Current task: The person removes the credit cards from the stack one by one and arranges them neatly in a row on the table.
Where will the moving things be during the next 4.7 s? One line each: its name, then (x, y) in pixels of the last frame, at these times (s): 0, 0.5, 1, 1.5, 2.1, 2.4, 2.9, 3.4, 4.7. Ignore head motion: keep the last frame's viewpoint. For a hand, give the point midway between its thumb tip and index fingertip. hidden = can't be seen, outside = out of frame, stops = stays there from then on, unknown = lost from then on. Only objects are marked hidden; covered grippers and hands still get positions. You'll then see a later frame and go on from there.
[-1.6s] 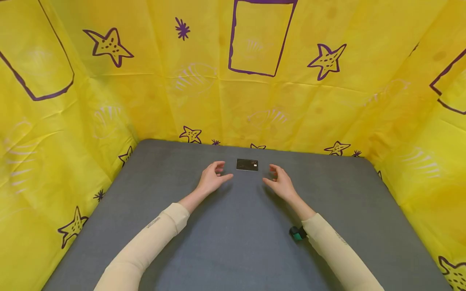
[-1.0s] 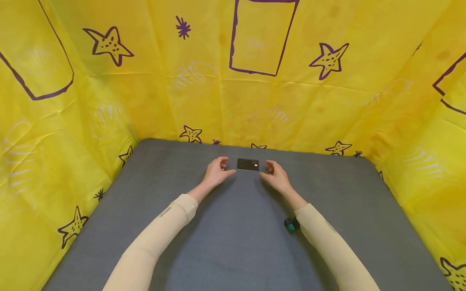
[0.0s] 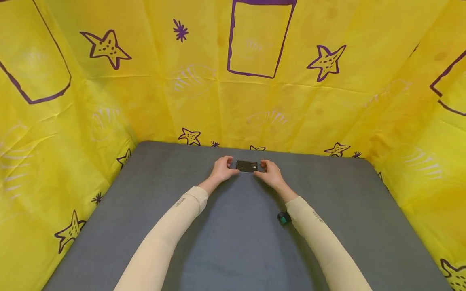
black credit card: (247, 167) (247, 167) (247, 167) (247, 167) (247, 166) (246, 166) (246, 166) (244, 166) (230, 178)
left hand: (233, 165) (234, 165) (238, 166) (237, 166) (237, 165) (237, 166) (237, 166) (235, 167) (220, 178)
right hand: (255, 167) (254, 167) (253, 168) (252, 168) (252, 167) (252, 167) (252, 167) (251, 168) (238, 181)

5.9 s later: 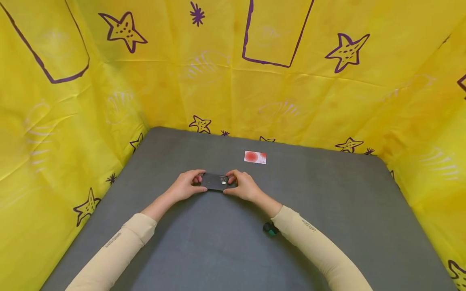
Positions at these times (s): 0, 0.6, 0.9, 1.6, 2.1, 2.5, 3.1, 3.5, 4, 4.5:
black credit card: (214, 182) (204, 188) (200, 190) (193, 190) (192, 190) (192, 190) (192, 190) (195, 189) stops
left hand: (203, 181) (190, 189) (186, 192) (177, 191) (177, 191) (177, 191) (177, 191) (180, 190) (197, 185) (211, 184)
right hand: (222, 185) (210, 192) (205, 195) (197, 195) (197, 195) (197, 196) (197, 195) (199, 194) (210, 190) (222, 189)

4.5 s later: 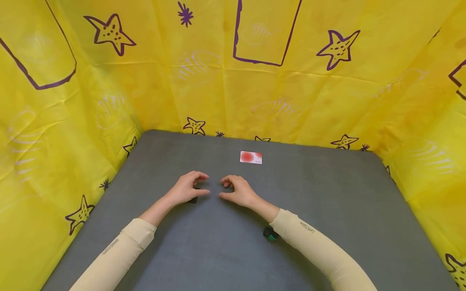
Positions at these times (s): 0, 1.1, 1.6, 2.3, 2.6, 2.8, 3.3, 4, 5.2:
left hand: (206, 186) (232, 177) (237, 169) (239, 161) (240, 160) stops
right hand: (217, 190) (249, 177) (257, 171) (257, 164) (258, 161) stops

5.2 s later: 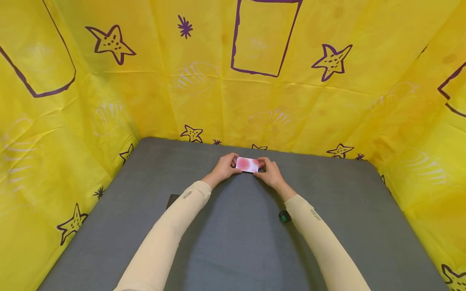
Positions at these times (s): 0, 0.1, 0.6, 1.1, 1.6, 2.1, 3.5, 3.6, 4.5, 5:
red and white credit card: (247, 165) (247, 165) (245, 169) (241, 175) (238, 182) (232, 190) (214, 204) (213, 204) (208, 204) (207, 205)
left hand: (238, 165) (237, 165) (236, 169) (232, 176) (228, 183) (222, 191) (203, 205) (201, 205) (196, 205) (195, 205)
right hand: (254, 167) (253, 168) (252, 171) (248, 178) (245, 186) (239, 194) (222, 207) (220, 207) (216, 207) (216, 208)

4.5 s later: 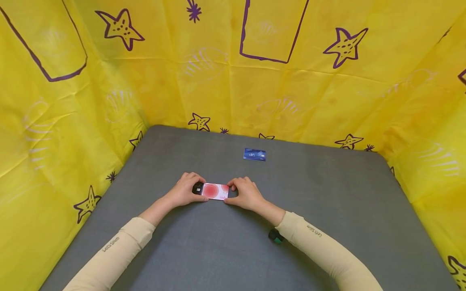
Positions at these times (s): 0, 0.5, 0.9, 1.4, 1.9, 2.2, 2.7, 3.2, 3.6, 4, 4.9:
left hand: (203, 193) (203, 192) (202, 192) (203, 193) (215, 194) (223, 191) (231, 186) (237, 180) (240, 176) (243, 171) (245, 162)
right hand: (222, 195) (223, 195) (223, 195) (223, 195) (226, 194) (230, 192) (237, 188) (246, 183) (251, 178) (256, 173) (260, 165)

